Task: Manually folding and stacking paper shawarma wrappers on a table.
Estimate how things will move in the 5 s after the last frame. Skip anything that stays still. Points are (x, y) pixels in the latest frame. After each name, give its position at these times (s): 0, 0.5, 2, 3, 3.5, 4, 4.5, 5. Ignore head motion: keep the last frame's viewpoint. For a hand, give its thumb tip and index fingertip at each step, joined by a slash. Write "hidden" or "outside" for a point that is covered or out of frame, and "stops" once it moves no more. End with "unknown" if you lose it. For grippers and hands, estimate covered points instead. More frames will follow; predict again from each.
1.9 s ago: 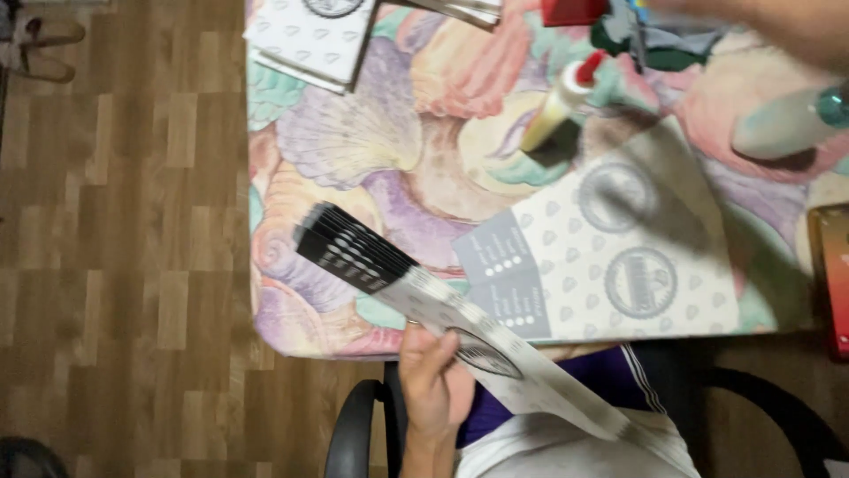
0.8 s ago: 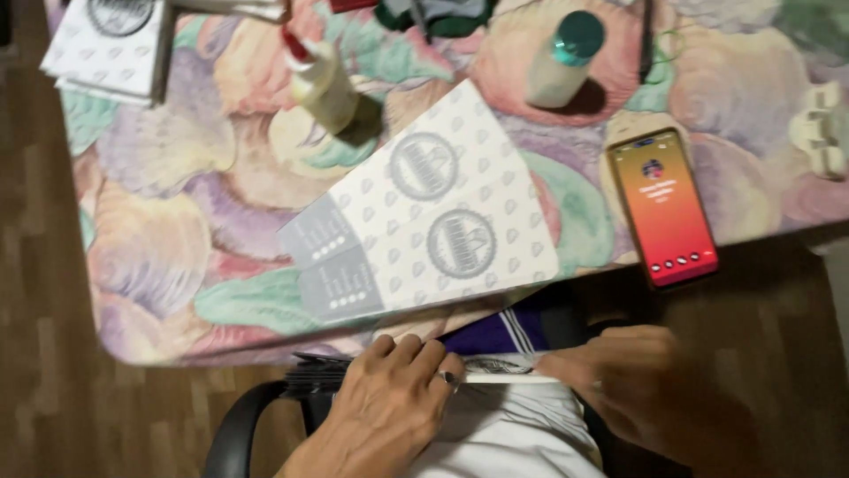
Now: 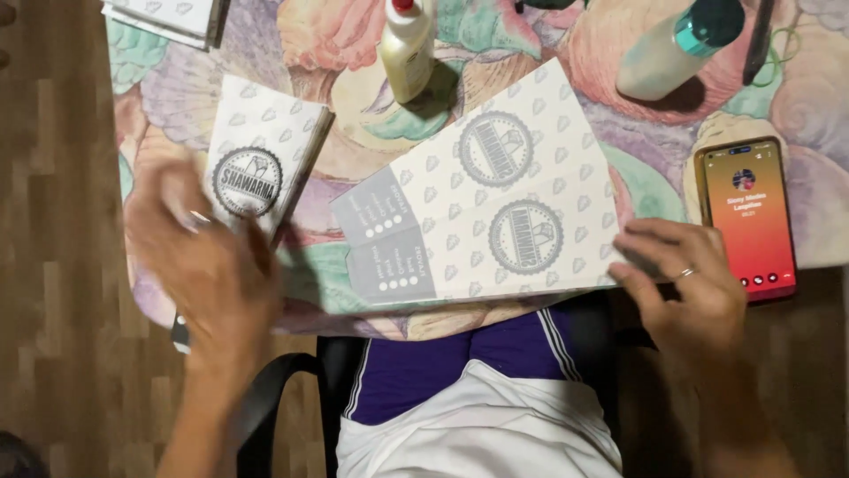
single shawarma wrapper sheet: (488, 202) (489, 200) (478, 209) (472, 209) stops
left hand: (262, 204)/(227, 193) (431, 284)/(435, 271) (430, 292)/(431, 275) (428, 288)/(423, 277) (429, 299)/(418, 288) (429, 311)/(419, 283) (428, 308)/(416, 283) (422, 292)/(418, 286)
right hand: (613, 262)/(618, 239) (595, 281)/(602, 264) (510, 289)/(510, 273) (517, 275)/(515, 270) (511, 277)/(511, 276) (509, 282)/(512, 273) (508, 286)/(513, 274) (502, 267)/(510, 269)

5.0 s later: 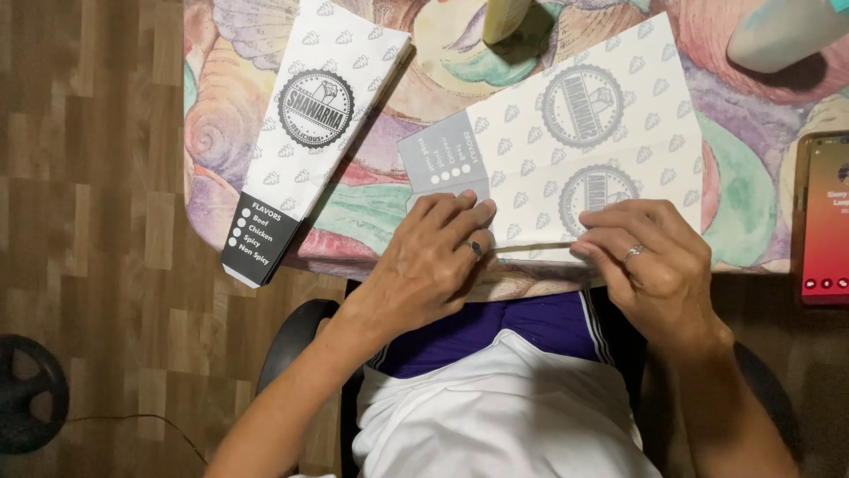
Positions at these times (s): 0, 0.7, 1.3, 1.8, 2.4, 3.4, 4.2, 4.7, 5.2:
left hand: (486, 248)/(484, 242) (470, 249)/(461, 243) (440, 248)/(434, 238) (434, 247)/(431, 242) (438, 232)/(428, 238) (440, 230)/(426, 239) (457, 258)/(469, 236) (496, 272)/(509, 239) (475, 257)/(544, 237)
right hand: (576, 233)/(584, 236) (517, 248)/(517, 249) (499, 247)/(499, 251) (500, 241)/(501, 247) (501, 235)/(504, 237) (507, 236)/(522, 239) (536, 234)/(546, 242) (538, 238)/(551, 237) (582, 228)/(594, 240)

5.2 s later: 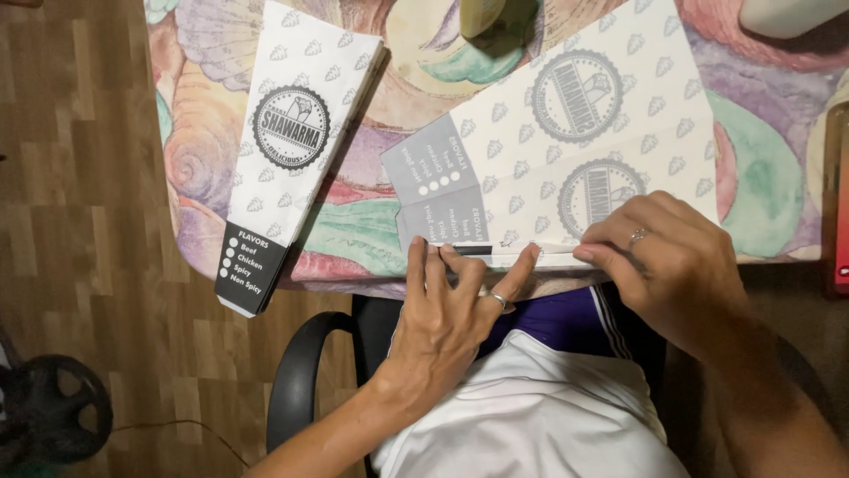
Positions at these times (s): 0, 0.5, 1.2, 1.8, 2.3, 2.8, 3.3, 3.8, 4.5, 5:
frosted bottle with teal cap: (791, 16) (791, 16) (791, 16) (791, 16) (791, 16) (791, 16) (791, 16) (791, 16) (590, 275) (672, 257)
left hand: (466, 274)/(536, 250) (454, 265)/(562, 251) (468, 273)/(575, 254) (465, 271)/(580, 253) (459, 272)/(578, 252) (475, 277)/(580, 254) (462, 274)/(578, 251) stops
right hand: (578, 236)/(591, 248) (579, 237)/(600, 234) (620, 241)/(632, 242) (642, 241)/(670, 241) (720, 239)/(715, 231) (616, 307)/(618, 260) (727, 213)/(731, 234) outside (584, 296)/(637, 231) (648, 274)/(721, 225)

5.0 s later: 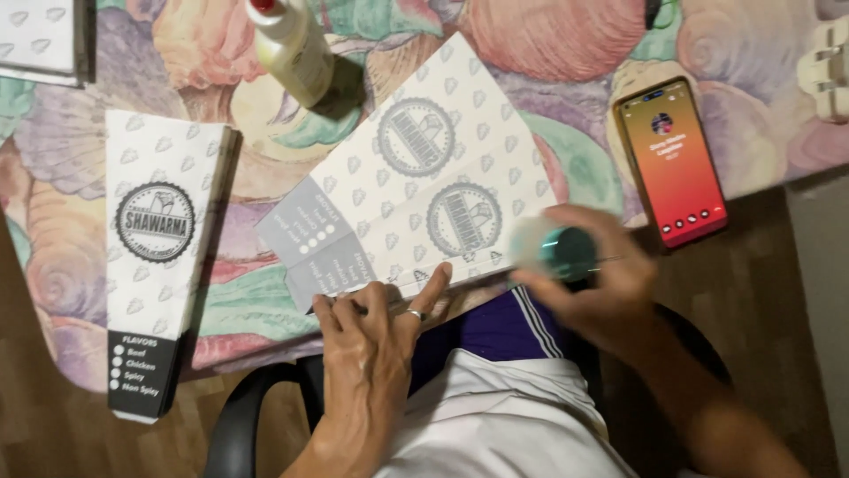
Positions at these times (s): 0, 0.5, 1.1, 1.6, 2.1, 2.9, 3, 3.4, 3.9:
frosted bottle with teal cap: (553, 250) (592, 238) (589, 236) (588, 237) (546, 246) (369, 311) (357, 312) (371, 313) (320, 320)
left hand: (368, 309)/(448, 266) (369, 311)/(450, 264) (378, 310)/(452, 266) (375, 313)/(446, 266) (359, 317)/(391, 286) (407, 330)/(337, 287) (391, 312)/(320, 281) (406, 304)/(334, 285) (367, 296)/(300, 290)
right hand: (515, 275)/(553, 220) (549, 251)/(593, 208) (539, 258)/(588, 209) (542, 258)/(585, 208) (502, 276)/(530, 214) (357, 338)/(355, 278) (338, 339)/(336, 277) (446, 312)/(446, 275) (460, 284)/(457, 270)

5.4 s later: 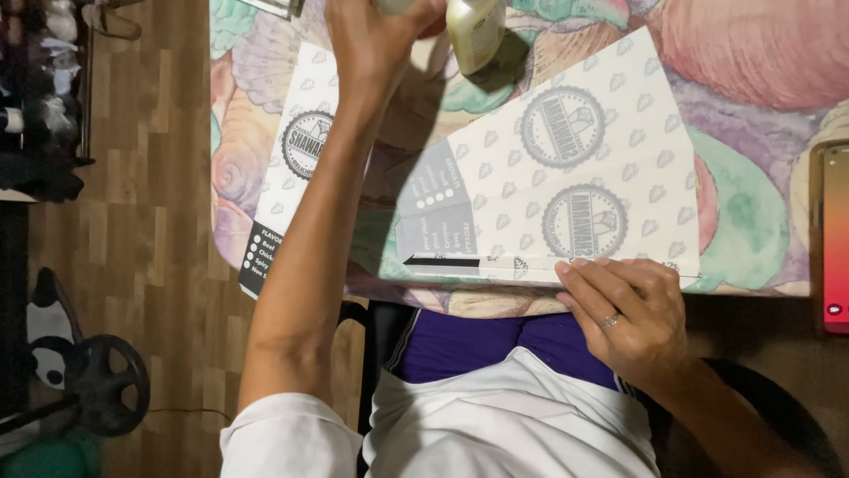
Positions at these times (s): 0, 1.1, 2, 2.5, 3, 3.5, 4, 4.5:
single shawarma wrapper sheet: (552, 179) (546, 177) (563, 172) (562, 192) (559, 192) (565, 189) (565, 189) (553, 198)
left hand: (448, 1)/outside (437, 256)/(430, 283) (494, 282)/(498, 270) (499, 297)/(491, 281) (518, 291)/(512, 261) (511, 286)/(512, 260) (486, 283)/(510, 259) (486, 279)/(512, 258)
right hand: (557, 285)/(559, 271) (563, 270)/(554, 256) (667, 272)/(700, 307) (562, 257)/(560, 278) (588, 165)/(597, 168) (634, 106)/(644, 67) (655, 118)/(672, 74) (655, 160)/(675, 166)

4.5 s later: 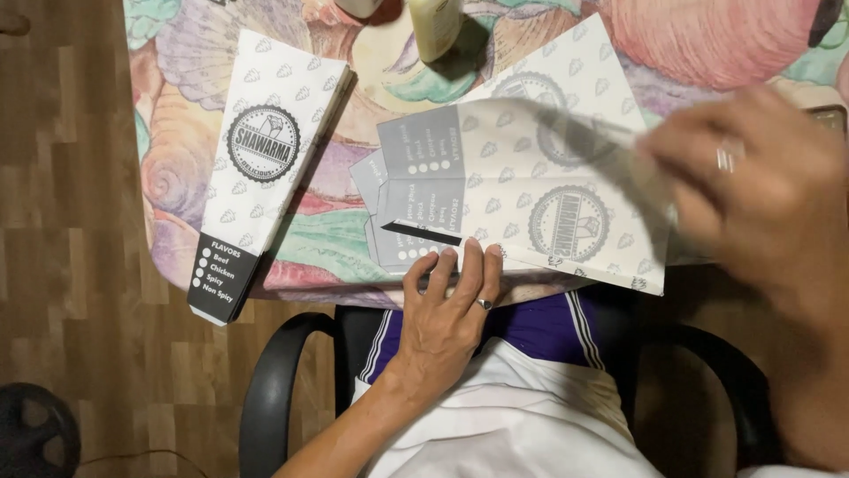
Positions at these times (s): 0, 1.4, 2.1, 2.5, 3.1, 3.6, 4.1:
single shawarma wrapper sheet: (533, 186) (548, 219) (548, 225) (550, 225) (553, 211) stops
left hand: (469, 274)/(495, 250) (504, 238)/(503, 228) (464, 235)/(478, 228) (464, 234)/(475, 226) (466, 221)/(483, 216) (465, 224)/(483, 217) (453, 218)/(442, 242)
right hand: (631, 142)/(650, 147) (639, 270)/(612, 265) (644, 285)/(603, 271) (639, 285)/(604, 272) (645, 260)/(622, 247) (639, 257)/(626, 243) (628, 257)/(629, 246)

